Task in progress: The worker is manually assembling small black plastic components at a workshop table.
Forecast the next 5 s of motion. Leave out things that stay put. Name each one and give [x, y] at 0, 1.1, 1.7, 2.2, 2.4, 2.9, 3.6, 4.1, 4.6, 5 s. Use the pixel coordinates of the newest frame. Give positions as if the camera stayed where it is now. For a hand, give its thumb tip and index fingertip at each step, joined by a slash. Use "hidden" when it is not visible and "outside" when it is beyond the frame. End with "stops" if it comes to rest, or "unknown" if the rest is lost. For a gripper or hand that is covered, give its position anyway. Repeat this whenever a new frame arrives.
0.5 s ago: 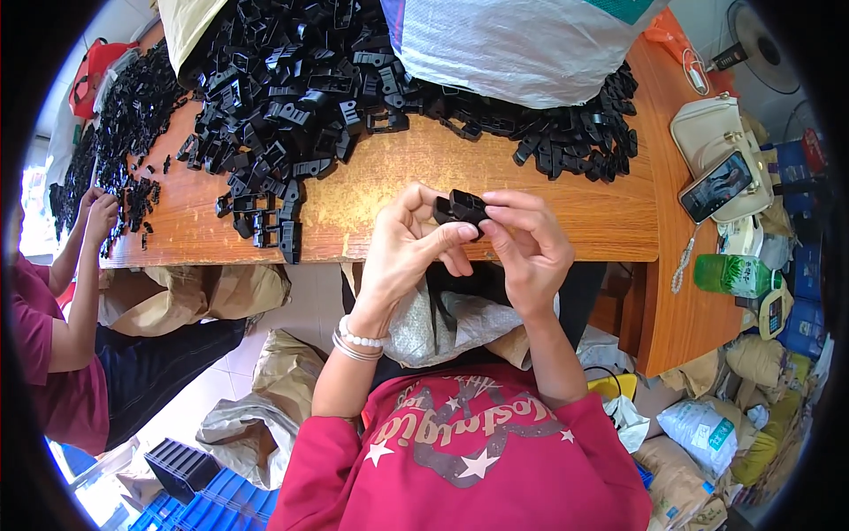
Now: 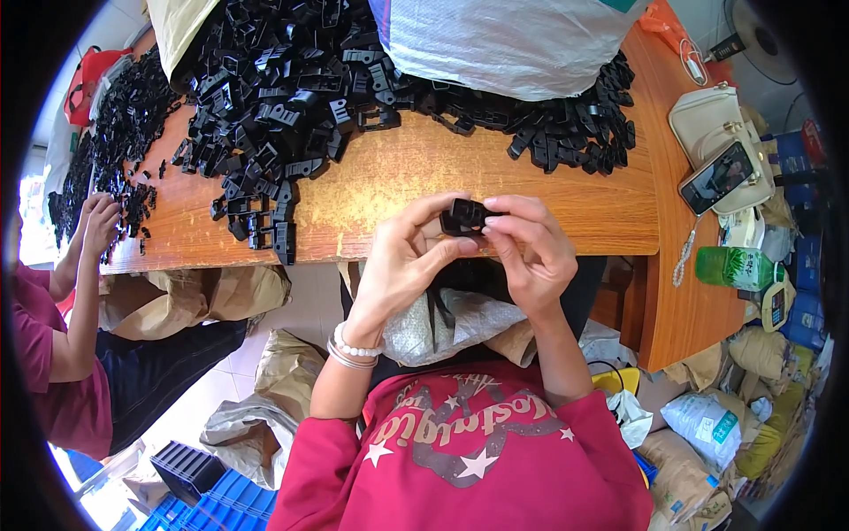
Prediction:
black plastic buckle frame: [455, 122] [462, 144] [448, 206] [445, 216] [447, 219] [464, 234] hidden hidden hidden hidden
black plastic buckle lever: [520, 142] [522, 148] [483, 203] [469, 217] [471, 220] [484, 234] hidden hidden hidden hidden
pile of black plastic levers: [574, 133] [574, 133] [574, 133] [574, 133] [574, 133] [574, 133] [573, 133] [522, 156] [499, 166] [499, 163]
black plastic buckle frame: [285, 243] [285, 243] [285, 243] [285, 243] [285, 243] [285, 243] [285, 243] [285, 243] [285, 243] [336, 242]
left hand: [464, 234]/[461, 196] [443, 157]/[450, 142] [457, 223]/[450, 191] [457, 229]/[453, 205] [456, 234]/[448, 203] [474, 248]/[467, 203] [552, 216]/[566, 154] [521, 225]/[525, 160] [297, 243]/[266, 238] [326, 250]/[324, 235]
right hand: [486, 230]/[490, 222] [519, 146]/[527, 136] [484, 217]/[497, 204] [472, 234]/[476, 222] [476, 236]/[481, 225] [487, 247]/[488, 228] [577, 100]/[588, 87] [531, 138]/[551, 116] [545, 155]/[550, 132] [490, 224]/[484, 205]

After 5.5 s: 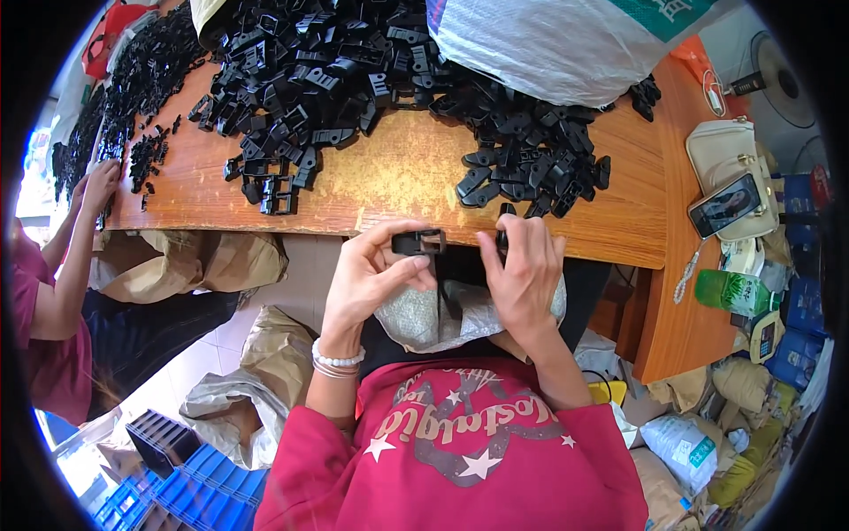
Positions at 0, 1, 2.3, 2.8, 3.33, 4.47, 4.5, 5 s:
black plastic buckle frame: [418, 243] [451, 265] hidden hidden hidden hidden hidden hidden
black plastic buckle lever: [504, 239] [478, 262] hidden hidden hidden hidden hidden hidden
black plastic buckle lever: [480, 196] [480, 196] [456, 265] [465, 270] hidden hidden hidden hidden
black plastic buckle frame: hidden hidden [280, 186] [280, 186] [291, 195] [449, 266] [449, 266] hidden
black plastic buckle lever: [472, 182] [472, 182] [472, 182] [472, 182] [473, 183] [473, 261] [473, 261] hidden
left hand: [422, 260]/[423, 225] [460, 277]/[463, 240] [446, 288]/[442, 252] [447, 293]/[449, 238] [291, 212]/[285, 193] [450, 280]/[457, 240] [450, 282]/[456, 242] [320, 166]/[305, 174]
right hand: [487, 235]/[502, 224] [475, 270]/[480, 243] [463, 280]/[469, 262] [458, 282]/[461, 252] [470, 205]/[464, 183] [465, 270]/[467, 240] [466, 271]/[468, 242] [532, 225]/[544, 224]

